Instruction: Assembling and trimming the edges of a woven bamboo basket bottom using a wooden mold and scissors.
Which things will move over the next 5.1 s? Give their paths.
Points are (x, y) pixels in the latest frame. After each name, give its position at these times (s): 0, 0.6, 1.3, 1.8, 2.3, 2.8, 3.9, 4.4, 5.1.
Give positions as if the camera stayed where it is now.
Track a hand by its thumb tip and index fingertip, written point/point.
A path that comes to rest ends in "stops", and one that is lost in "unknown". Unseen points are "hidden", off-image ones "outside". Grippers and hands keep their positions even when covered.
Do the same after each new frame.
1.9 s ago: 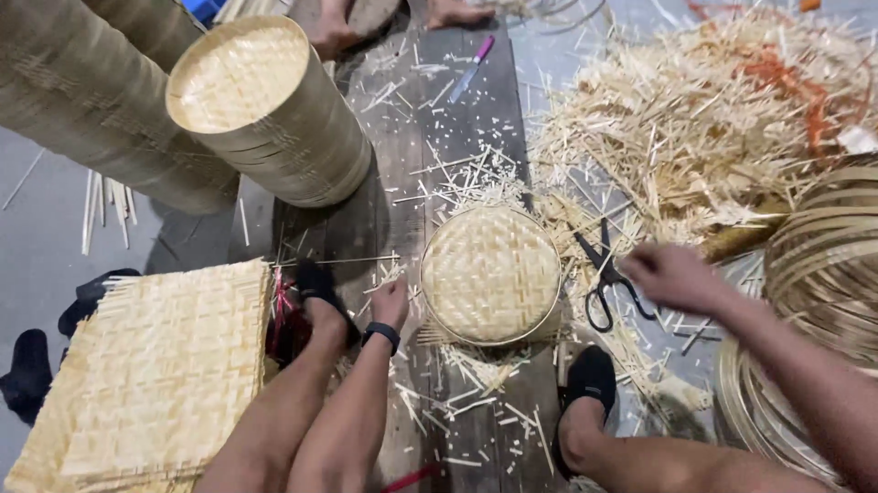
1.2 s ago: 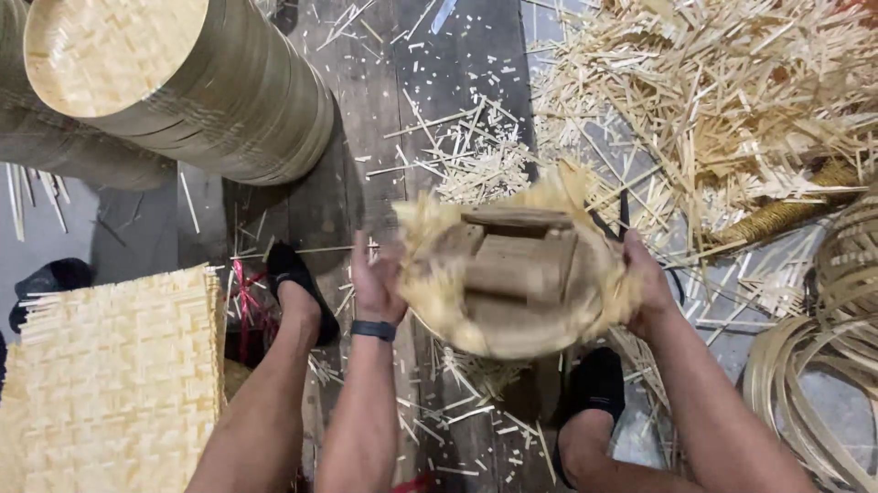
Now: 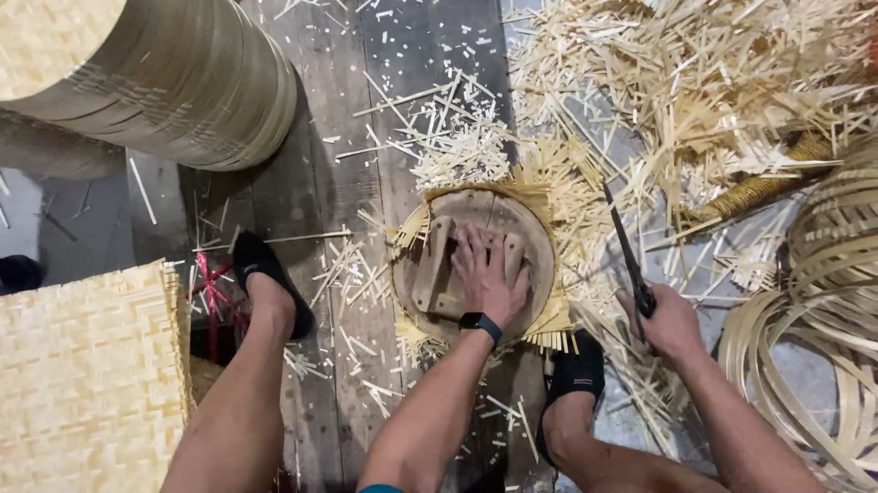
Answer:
round woven bamboo basket tray: (476, 267) (473, 270) (471, 274) (465, 278) (470, 280) (475, 282) (452, 278) (455, 277) (453, 271)
round wooden mold: (475, 266) (471, 269) (471, 273) (467, 276) (470, 279) (475, 281) (454, 278) stops
large black scissors: (632, 267) (568, 255) (579, 237) (575, 235) (554, 239) (542, 221) (526, 222) (527, 222) (552, 229)
left hand: (524, 273)/(499, 229) (523, 276)/(499, 230) (516, 300)/(512, 249) (530, 280)/(464, 247) (517, 294)/(474, 250) (516, 324)/(489, 260) (506, 286)/(456, 233) (494, 315)/(480, 243) (520, 271)/(459, 247)
right hand: (617, 305)/(642, 309) (579, 293)/(610, 280) (600, 259)/(628, 252) (601, 269)/(637, 256) (576, 262)/(612, 255) (569, 248)/(596, 242) (558, 243)/(580, 243) (559, 236)/(584, 244) (571, 249)/(595, 234)

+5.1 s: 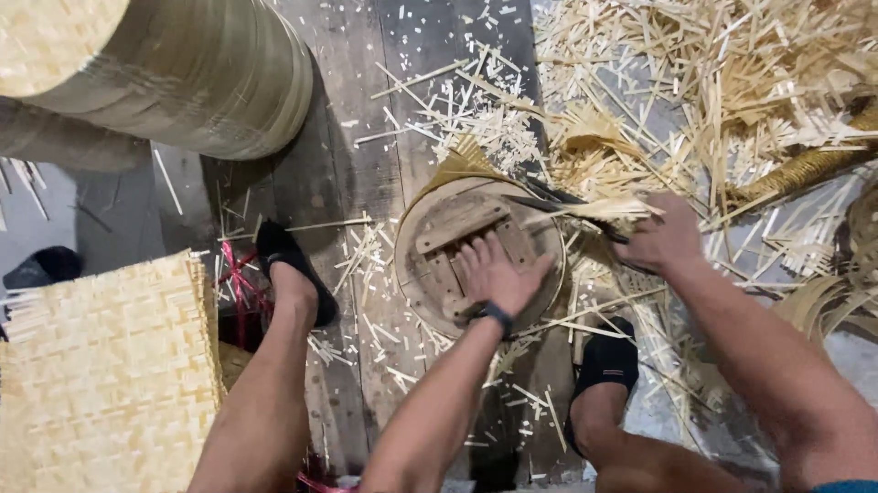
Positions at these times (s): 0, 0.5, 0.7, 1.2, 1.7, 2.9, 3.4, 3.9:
round woven bamboo basket tray: (479, 256) (488, 259) (492, 262) (490, 267) (489, 274) (497, 286) (484, 280) (499, 254)
round wooden mold: (480, 257) (488, 259) (496, 264) (491, 269) (488, 276) (515, 280) (477, 290) (494, 273)
large black scissors: (583, 212) (592, 214) (566, 203) (559, 203) (567, 207) (667, 212) stops
left hand: (549, 257)/(484, 231) (541, 300)/(505, 244) (546, 305)/(510, 246) (510, 310)/(515, 267) (493, 337)/(515, 285) (482, 181)/(478, 183) (410, 244)/(407, 244) (438, 306)/(441, 308)
right hand: (603, 234)/(630, 217) (620, 230)/(633, 203) (596, 225)/(619, 213) (600, 242)/(629, 226) (593, 219)/(617, 212) (565, 282)/(576, 284) (560, 302)/(563, 307) (576, 282)/(580, 284)

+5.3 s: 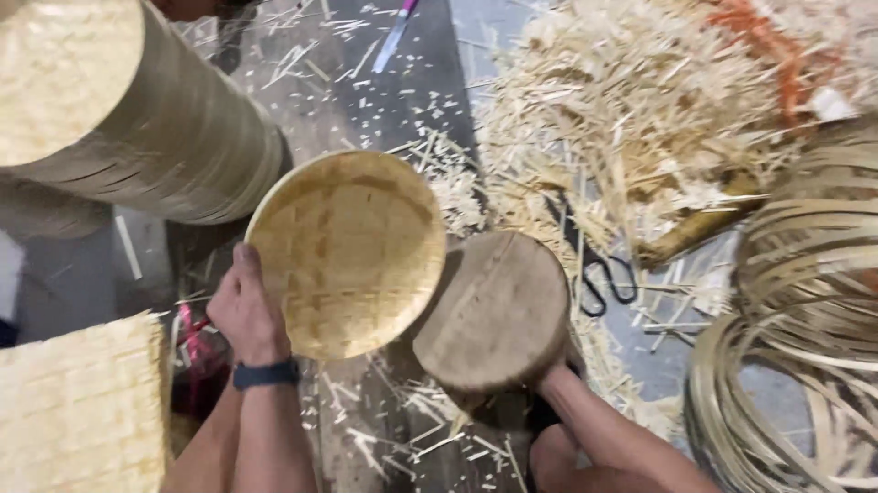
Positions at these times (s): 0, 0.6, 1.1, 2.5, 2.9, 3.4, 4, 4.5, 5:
round woven bamboo basket tray: (346, 255) (426, 279) (422, 199) outside stops
round wooden mold: (494, 312) (406, 300) stops
woven bamboo mat: (80, 411) (80, 411) (80, 411) outside outside outside (433, 296) (429, 291) (472, 302)
woven bamboo mat: hidden hidden hidden hidden (113, 477) (121, 391) (175, 306) stops
left hand: (244, 244)/(262, 253) (390, 243)/(363, 230) (387, 291)/(399, 276) (159, 431)/(101, 443) (41, 465)/(34, 466) outside (452, 402)/(445, 375) (355, 301)/(340, 300) (456, 363)/(458, 356)
right hand: (529, 307)/(501, 298) (521, 349)/(523, 361) (527, 358)/(532, 355) (496, 326)/(502, 343) (502, 339)/(499, 349) (522, 317)/(512, 330) (507, 300)/(505, 299) (457, 322)/(462, 277) (432, 332)/(425, 292)

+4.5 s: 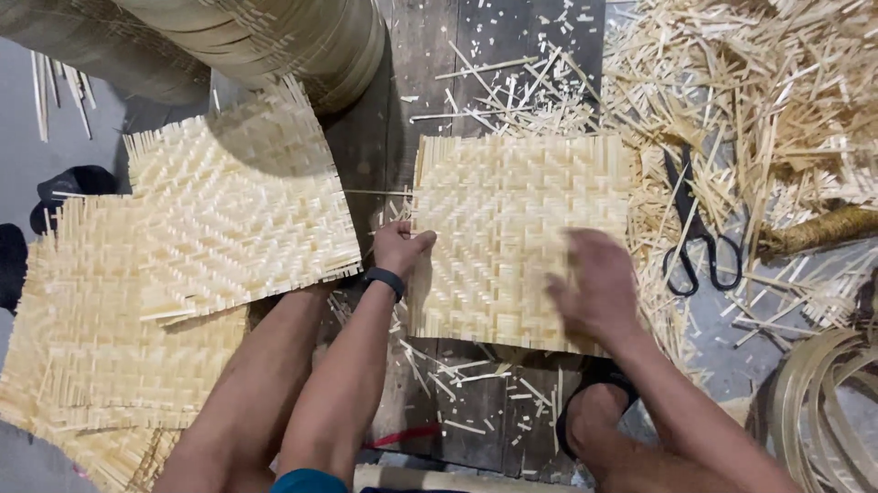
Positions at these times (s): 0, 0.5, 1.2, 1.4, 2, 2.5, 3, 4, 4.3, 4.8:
woven bamboo mat: (521, 241) (575, 264) (515, 232) stops
thin bamboo hoop: hidden hidden outside outside outside (684, 199) (519, 216) (514, 224) (519, 228) (520, 230)
left hand: (433, 234)/(416, 229) (546, 323)/(551, 316) (443, 236)/(419, 222) (439, 231)/(419, 219) (444, 203)/(382, 167) (454, 172)/(506, 182) (382, 181)/(392, 195) (428, 231)/(424, 218) stops
right hand: (547, 280)/(563, 233) (519, 284)/(521, 240) (862, 331)/outside (823, 365)/(861, 377) outside (761, 438)/(721, 402) (672, 196)/(661, 155) (602, 229)/(610, 225) (607, 236)/(616, 230) (608, 237)/(612, 233)

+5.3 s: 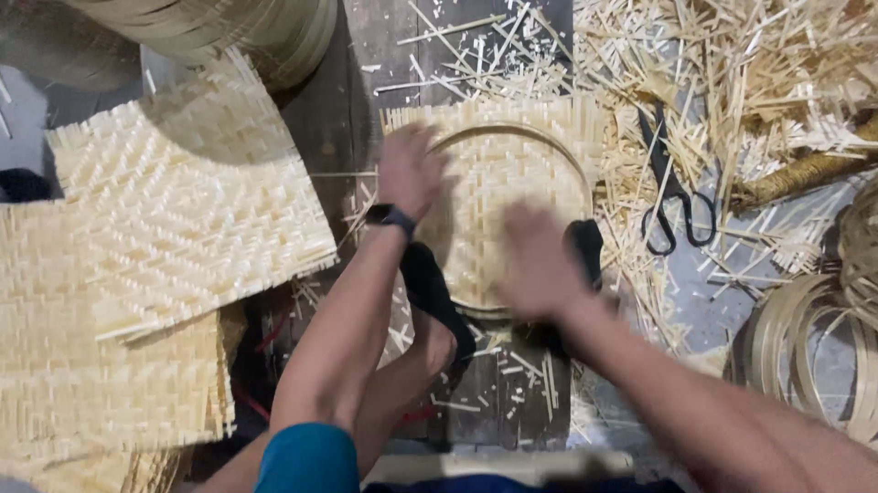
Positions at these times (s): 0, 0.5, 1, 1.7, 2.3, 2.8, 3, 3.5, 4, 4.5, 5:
round wooden mold: hidden hidden hidden hidden hidden hidden hidden (509, 218) (491, 220) (489, 202) (491, 210)
large black scissors: (668, 185) (668, 185) (668, 185) (668, 185) (668, 185) (668, 185) (668, 185) (668, 185) (635, 211) (577, 190) (588, 185)
thin bamboo hoop: (502, 219) (495, 209) (494, 214) (490, 214) (488, 196) (478, 216) (476, 212) (505, 219) (489, 220) (487, 203) (488, 211)
left hand: (445, 157)/(434, 130) (477, 117)/(478, 114) (482, 116)/(465, 140) (436, 132)/(426, 156) (379, 154)/(386, 165) (385, 185)/(399, 193) (377, 187)/(398, 183) (401, 177)/(410, 176) (520, 171)/(441, 178) (544, 202)/(500, 151) (542, 214)/(504, 155)
right hand: (493, 276)/(510, 206) (491, 178)/(488, 147) (519, 115)/(524, 113) (548, 128)/(542, 149) (753, 106)/(767, 104) (567, 222)/(567, 228) (581, 186)/(556, 194) (621, 196)/(591, 199) (624, 250)/(629, 242) (597, 228)/(618, 222) (608, 208)/(626, 202)

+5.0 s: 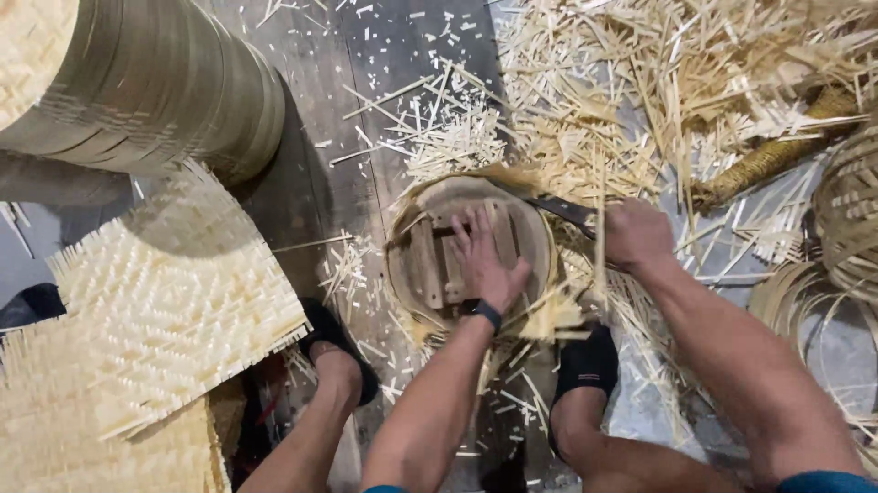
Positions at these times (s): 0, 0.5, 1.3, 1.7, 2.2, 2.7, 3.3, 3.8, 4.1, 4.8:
large black scissors: (573, 212) (575, 209) (540, 204) (521, 191) (530, 189) (533, 195) (552, 207) (553, 215) (522, 204) (571, 214)
left hand: (522, 252)/(472, 202) (504, 299)/(499, 229) (522, 264)/(470, 233) (524, 292)/(482, 241) (492, 320)/(489, 260) (519, 260)/(454, 218) (494, 310)/(482, 233) (522, 294)/(474, 234) (508, 236)/(437, 242) (518, 300)/(469, 244)
right hand: (596, 234)/(615, 225) (609, 235)/(630, 228) (569, 233)/(592, 212) (564, 226)/(586, 201) (578, 221)/(592, 204) (552, 216)/(587, 200) (590, 244)/(607, 221) (592, 250)/(613, 238) (546, 235)/(580, 209) (605, 245)/(623, 217)

